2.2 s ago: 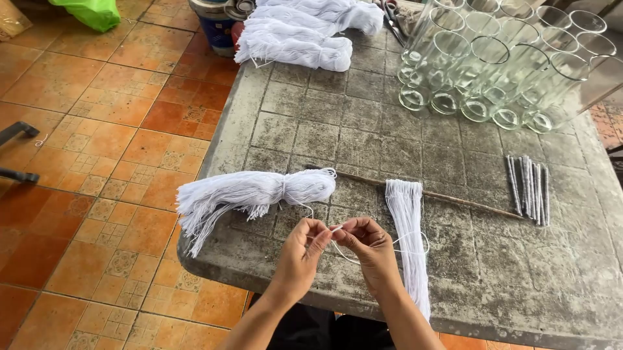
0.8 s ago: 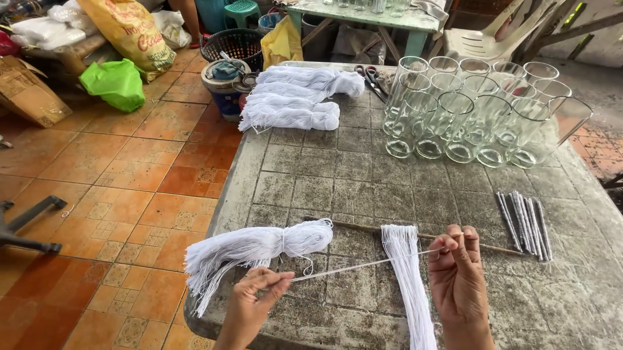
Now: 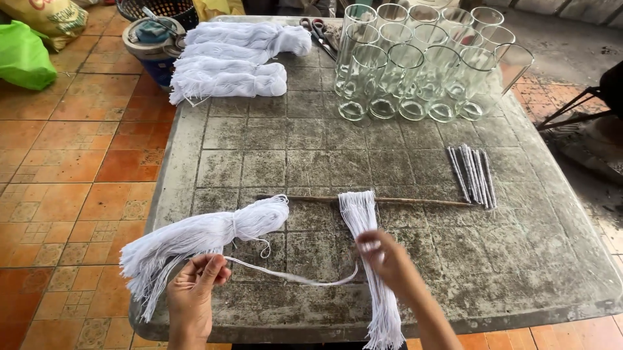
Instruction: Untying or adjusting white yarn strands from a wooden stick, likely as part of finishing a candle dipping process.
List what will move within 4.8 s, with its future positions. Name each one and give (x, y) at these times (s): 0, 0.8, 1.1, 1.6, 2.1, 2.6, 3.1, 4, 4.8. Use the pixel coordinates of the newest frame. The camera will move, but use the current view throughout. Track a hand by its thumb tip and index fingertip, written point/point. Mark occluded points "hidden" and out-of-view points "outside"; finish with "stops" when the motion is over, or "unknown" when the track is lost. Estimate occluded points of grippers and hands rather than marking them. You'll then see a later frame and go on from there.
wooden stick draped with white yarn: (360, 207) (446, 344) (375, 240) (370, 234) stops
loose white yarn strands: (290, 277) (280, 284) (287, 288) (313, 286) (294, 263) (279, 271) (314, 262) (297, 273) (297, 289)
left hand: (220, 261)/(220, 257) (270, 235)/(267, 236) (273, 247)/(272, 245) (302, 263)/(298, 261) (290, 277)/(290, 275) (293, 276)/(290, 271) (297, 283)/(294, 292) (301, 275)/(299, 265) (286, 263)/(291, 263)
right hand: (363, 256)/(357, 245) outside/(512, 326) (421, 245)/(411, 235) (346, 267)/(336, 241) (291, 251)/(283, 239) (308, 282)/(308, 275) (322, 261)/(325, 256) (315, 260)/(312, 263) (310, 272)/(307, 275)

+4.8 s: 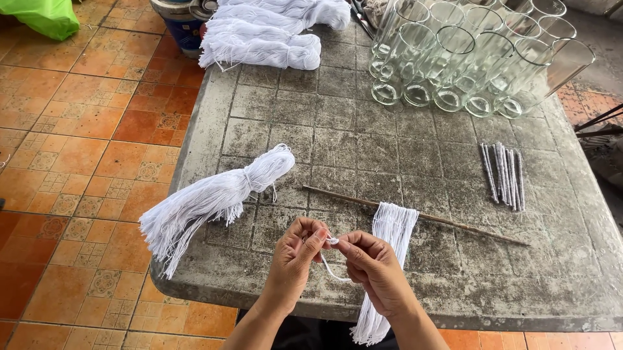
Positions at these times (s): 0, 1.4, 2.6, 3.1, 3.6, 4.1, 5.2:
tied bundle of white yarn: (217, 193) (217, 193) (217, 193) (217, 193) (217, 193) (217, 193) (224, 206)
loose white yarn strands: (329, 261) (332, 266) (315, 270) (314, 270) (320, 274) (315, 281) (310, 247)
left hand: (323, 234)/(326, 235) (326, 251)/(328, 246) (309, 258)/(315, 250) (309, 263)/(311, 254) (307, 274)/(310, 263) (294, 255)/(300, 244) (278, 217)/(267, 200)
right hand: (343, 246)/(339, 249) (334, 247)/(339, 249) (321, 258)/(321, 256) (318, 257)/(319, 259) (308, 273)/(313, 270) (307, 245)/(302, 253) (309, 240)/(315, 241)

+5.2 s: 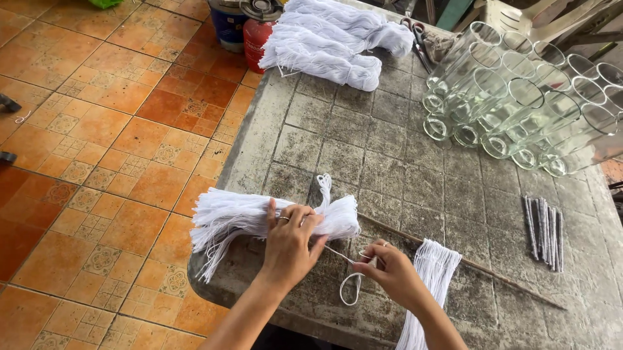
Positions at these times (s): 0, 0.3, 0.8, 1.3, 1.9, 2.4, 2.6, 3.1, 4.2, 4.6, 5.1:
loose white yarn strands: (354, 276) (388, 307) (415, 298) (377, 271) (369, 277) (395, 286) (396, 287) (396, 285) (389, 260) (381, 269) (409, 293)
left hand: (329, 240)/(321, 220) (321, 223)/(318, 205) (416, 261)/(439, 265) (352, 277)/(360, 259) (370, 282)/(373, 278) (387, 298)/(387, 289) (397, 305)/(396, 298) (392, 306)/(389, 302) (313, 264)/(316, 258) (294, 241)/(288, 235) (410, 296)/(390, 290)
right hand: (355, 269)/(360, 271) (405, 317)/(416, 318) (423, 268)/(427, 269) (405, 266)/(394, 261) (366, 296)/(361, 285) (413, 277)/(389, 268) (397, 285)/(392, 279) (403, 279)/(399, 282) (467, 261)/(469, 262) (544, 277)/(534, 286) (403, 296)/(398, 289)

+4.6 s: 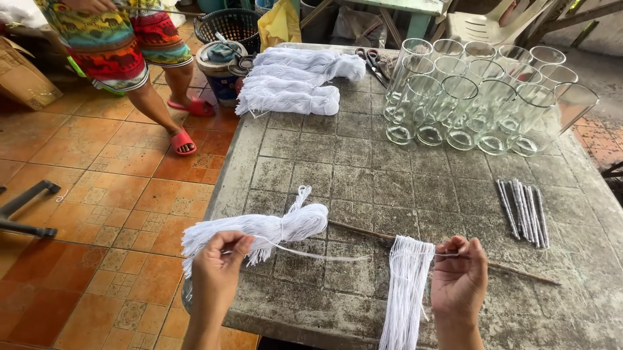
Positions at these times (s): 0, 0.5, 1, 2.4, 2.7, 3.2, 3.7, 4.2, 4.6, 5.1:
loose white yarn strands: (326, 257) (338, 268) (321, 267) (351, 296) (351, 302) (349, 294) (349, 291) (349, 285) (342, 288) (343, 278)
left hand: (249, 245)/(246, 241) (332, 268)/(320, 268) (333, 286)/(337, 287) (341, 274)/(342, 268) (344, 275)/(340, 276) (327, 262)/(330, 261) (325, 263)/(327, 268) (329, 271)/(325, 278) (333, 280)/(322, 276) (348, 276)/(338, 256)
right hand: (473, 241)/(468, 251) (338, 274)/(333, 268) (329, 272)/(312, 264) (352, 267)/(348, 268) (352, 261)/(352, 272) (349, 269)/(347, 275) (349, 269)/(342, 272) (342, 265)/(343, 266) (335, 274)/(333, 276) (372, 246)/(331, 244)

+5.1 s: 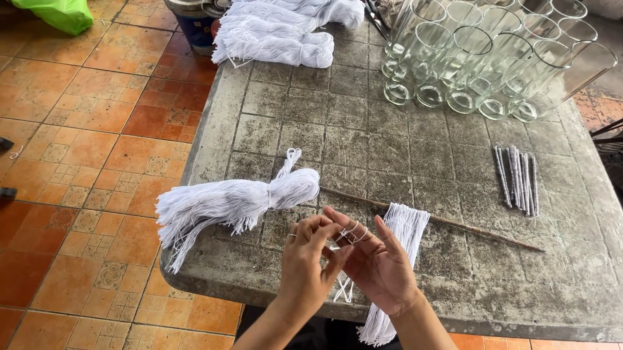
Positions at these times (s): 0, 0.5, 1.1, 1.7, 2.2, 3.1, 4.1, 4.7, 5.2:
loose white yarn strands: (346, 251) (330, 257) (321, 234) (312, 236) (332, 272) (313, 238) (313, 239) (304, 240) (341, 221)
left hand: (353, 250)/(340, 227) (345, 265)/(330, 231) (270, 266)/(267, 288) (287, 201)/(294, 193) (280, 194)/(285, 178) (270, 244)/(267, 236) (300, 240)/(303, 228) (287, 228)/(289, 236) (279, 249)/(289, 250)
right hand: (379, 218)/(332, 214) (345, 228)/(319, 222) (379, 190)/(363, 193) (316, 216)/(317, 218) (471, 317)/(418, 322) (319, 248)/(323, 234) (308, 245)/(313, 238) (304, 248)/(312, 241) (408, 200)/(415, 205)

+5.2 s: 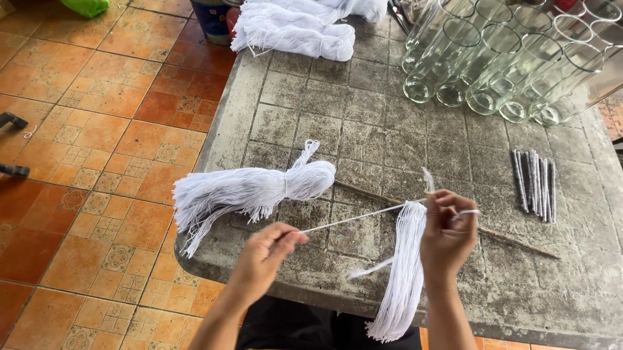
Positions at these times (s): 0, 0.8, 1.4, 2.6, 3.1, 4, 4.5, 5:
loose white yarn strands: (360, 217) (325, 241) (323, 242) (350, 249) (349, 252) (358, 248) stops
left hand: (296, 241)/(305, 243) (328, 266)/(329, 268) (344, 258)/(345, 227) (354, 257)/(347, 253) (338, 239)/(348, 234) (329, 224)/(331, 231) (335, 229)/(336, 234) (336, 231)/(335, 237)
right hand: (429, 199)/(437, 205) (327, 235)/(323, 228) (346, 234)/(352, 229) (352, 238)/(352, 229) (356, 239)/(351, 241) (350, 245)/(353, 243) (351, 249)/(346, 248) (365, 243)/(360, 242)

